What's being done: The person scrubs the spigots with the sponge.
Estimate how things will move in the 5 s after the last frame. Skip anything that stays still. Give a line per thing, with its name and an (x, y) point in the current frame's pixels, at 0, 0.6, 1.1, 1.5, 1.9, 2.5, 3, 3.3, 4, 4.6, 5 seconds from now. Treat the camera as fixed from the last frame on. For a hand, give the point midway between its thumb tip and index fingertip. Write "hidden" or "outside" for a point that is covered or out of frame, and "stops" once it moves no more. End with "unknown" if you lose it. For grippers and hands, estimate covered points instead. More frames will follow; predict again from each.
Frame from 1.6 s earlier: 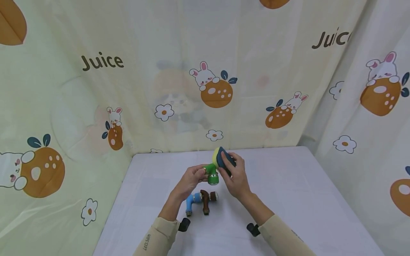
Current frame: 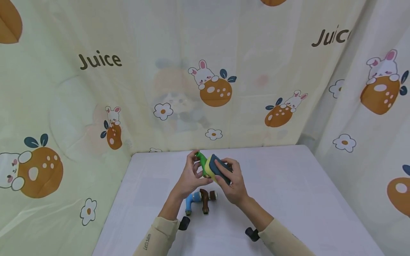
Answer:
green spigot: (203, 162) (208, 168) (211, 170) (215, 170) (205, 161) (206, 163) (210, 169) (209, 173) (212, 173) (212, 170) (204, 159)
yellow and blue sponge: (217, 169) (218, 163) (220, 163) (222, 163) (227, 161) (222, 161) (224, 158) (219, 158) (220, 157) (225, 159) (218, 162)
left hand: (212, 163) (217, 165) (222, 169) (222, 169) (207, 158) (209, 157) (220, 172) (222, 176) (225, 177) (224, 173) (213, 160)
right hand: (223, 168) (221, 162) (225, 157) (231, 158) (236, 156) (229, 157) (232, 155) (227, 157) (226, 153) (233, 154) (227, 162)

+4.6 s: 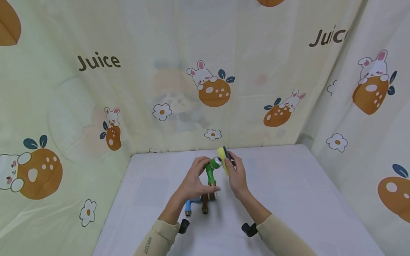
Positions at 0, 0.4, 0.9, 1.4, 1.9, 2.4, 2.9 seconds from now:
green spigot: (211, 169) (204, 159) (203, 156) (209, 166) (217, 180) (225, 190) (225, 195)
yellow and blue sponge: (224, 159) (218, 162) (214, 162) (221, 159) (235, 166) (245, 177) (249, 183)
left hand: (223, 172) (213, 160) (215, 164) (219, 170) (228, 183) (234, 193) (234, 198)
right hand: (232, 154) (226, 161) (220, 163) (225, 160) (239, 159) (250, 170) (255, 177)

